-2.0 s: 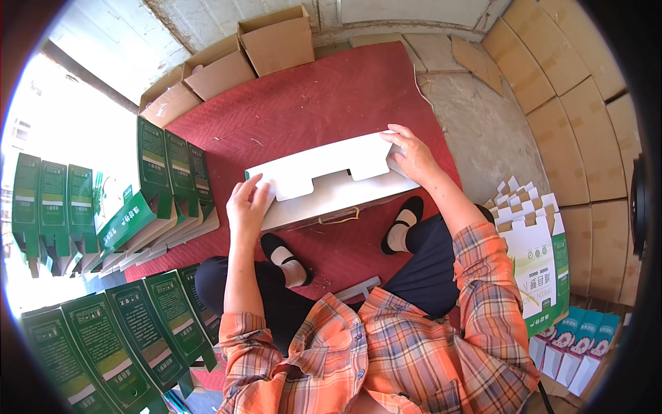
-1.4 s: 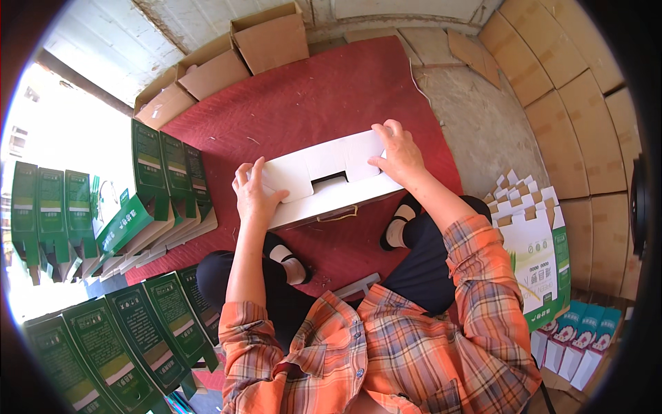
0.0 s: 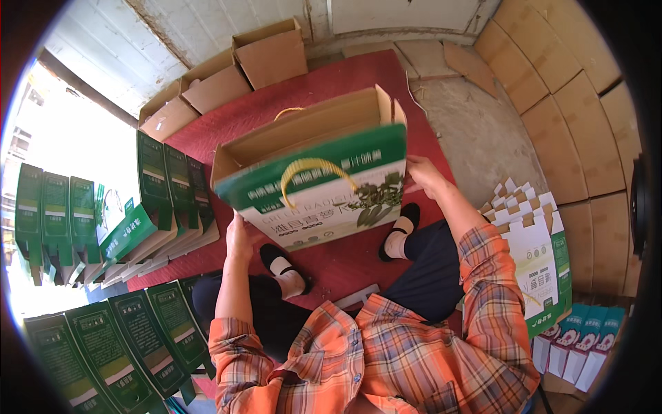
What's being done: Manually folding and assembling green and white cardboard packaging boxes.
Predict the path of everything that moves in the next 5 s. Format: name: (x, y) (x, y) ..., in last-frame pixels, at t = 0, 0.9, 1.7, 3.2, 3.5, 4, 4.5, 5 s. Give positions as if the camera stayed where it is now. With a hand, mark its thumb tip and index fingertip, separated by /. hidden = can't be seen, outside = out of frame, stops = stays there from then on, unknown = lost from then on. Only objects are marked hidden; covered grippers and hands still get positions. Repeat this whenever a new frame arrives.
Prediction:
green and white cardboard box: (316, 181) (322, 198) (320, 194) (322, 201) (324, 199) (326, 201) (327, 197) (321, 201)
left hand: (238, 204)/(253, 203) (246, 205)/(238, 199) (271, 230)/(251, 186) (293, 222)/(270, 193) (284, 218)/(275, 204) (305, 238)/(298, 199) stops
right hand: (398, 155)/(394, 160) (399, 154)/(398, 151) (392, 170)/(379, 152) (378, 187)/(372, 168) (370, 181)/(373, 167) (371, 205)/(359, 181) (368, 213)/(355, 187) (367, 218)/(352, 180)

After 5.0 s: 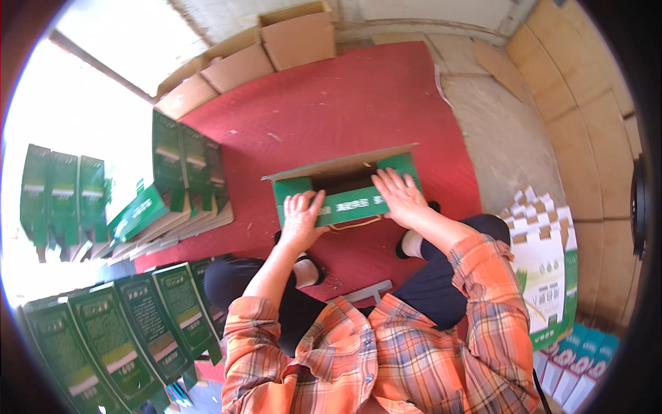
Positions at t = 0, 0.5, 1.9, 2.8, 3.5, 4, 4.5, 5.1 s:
green and white cardboard box: (346, 194) (345, 192) (212, 92) (127, 150) stops
green and white cardboard box: (543, 287) (543, 287) (543, 287) (543, 287) (543, 287) (543, 287) (543, 291) (595, 296)
left hand: (326, 226)/(323, 188) (314, 221)/(314, 189) (182, 157)/(193, 147) (107, 177)/(116, 169) (291, 215)/(289, 191) (311, 227)/(310, 202) (311, 226)/(309, 202) (315, 225)/(314, 199)
right hand: (390, 214)/(378, 173) (392, 210)/(380, 171) (394, 226)/(385, 207) (390, 221)/(383, 201) (389, 206)/(382, 183) (508, 218)/(514, 207) (499, 281)/(509, 266) (606, 268)/(609, 257)

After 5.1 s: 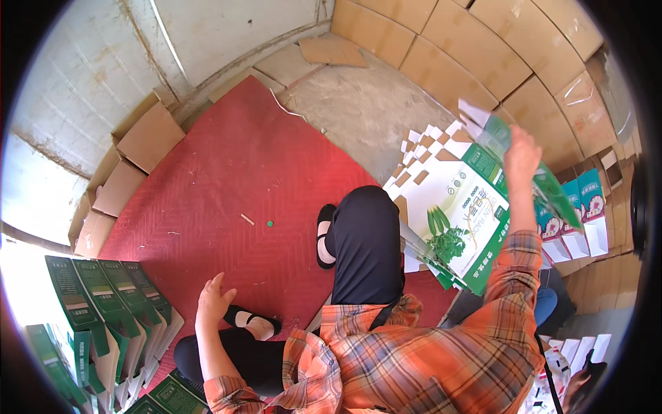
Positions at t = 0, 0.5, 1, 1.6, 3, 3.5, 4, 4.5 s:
green and white cardboard box: (522, 168) (315, 104) (201, 242) (196, 251) (173, 259) (192, 255) (191, 262) (193, 257)
left hand: (232, 291)/(220, 271) (203, 267)/(189, 254) (173, 284)/(161, 275) (177, 290)/(176, 282) (176, 267)/(137, 259) (211, 282)/(197, 272) (215, 285)/(197, 271) (173, 300)/(146, 280)
right hand: (515, 138)/(511, 128) (443, 78)/(435, 62) (303, 140)/(295, 127) (266, 149)/(290, 122) (284, 168)/(255, 155) (278, 172)/(261, 173) (265, 206)/(262, 194) (265, 208)/(264, 199)

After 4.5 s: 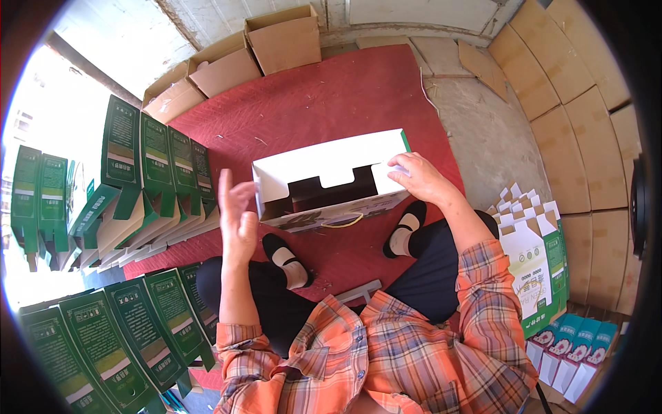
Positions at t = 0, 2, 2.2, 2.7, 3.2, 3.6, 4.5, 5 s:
green and white cardboard box: (331, 181) (326, 170) (331, 165) (326, 168) (330, 190) (332, 194) stops
left hand: (255, 207)/(230, 170) (241, 180)/(249, 182) (251, 177)/(261, 174) (247, 188)/(260, 187) (264, 208)/(268, 211) (268, 210)/(262, 191) (288, 229)/(271, 194) (290, 227)/(282, 209)
right hand: (390, 173)/(391, 163) (401, 144)/(402, 147) (408, 137)/(399, 141) (413, 160)/(406, 150) (404, 183)/(400, 179) (406, 177)/(398, 167) (393, 196)/(392, 167) (391, 191)/(390, 171)

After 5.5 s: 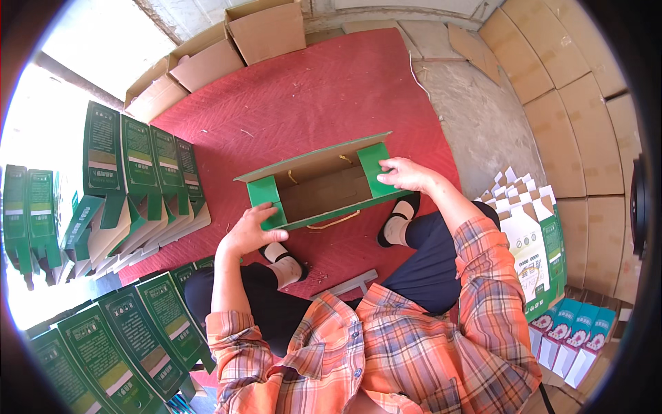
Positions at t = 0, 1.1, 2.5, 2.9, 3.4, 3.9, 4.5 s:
left hand: (287, 233)/(274, 209) (300, 226)/(291, 190) (302, 226)/(294, 186) (302, 225)/(293, 185) (303, 226)/(292, 187) (293, 220)/(276, 186) (302, 224)/(295, 187)
right hand: (378, 175)/(379, 162) (367, 192)/(355, 171) (369, 201)/(352, 175) (364, 205)/(348, 172) (363, 204)/(345, 169) (353, 211)/(332, 175) (356, 209)/(334, 174)

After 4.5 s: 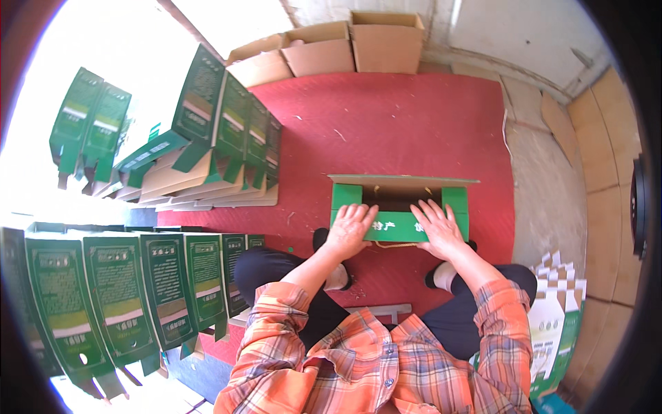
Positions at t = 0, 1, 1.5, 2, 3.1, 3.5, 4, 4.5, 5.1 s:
green and white cardboard box: (399, 212) (241, 15) (143, 93) (88, 99) (155, 78) stops
green and white cardboard box: (551, 339) (551, 339) (551, 339) (551, 339) (551, 339) (540, 346) (562, 349) (610, 260) (463, 202)
left hand: (369, 240)/(377, 204) (174, 57)/(191, 45) (112, 108)/(124, 105) (92, 124)/(100, 120) (362, 235)/(371, 209) (359, 231)/(365, 205) (365, 232)/(372, 206) (369, 215)/(373, 188) (301, 162)/(303, 151)
right hand: (422, 243)/(416, 204) (418, 257)/(412, 233) (419, 256)/(414, 233) (411, 256)/(408, 239) (532, 262)/(540, 252) (492, 335)/(514, 322) (549, 336)/(556, 326) unknown

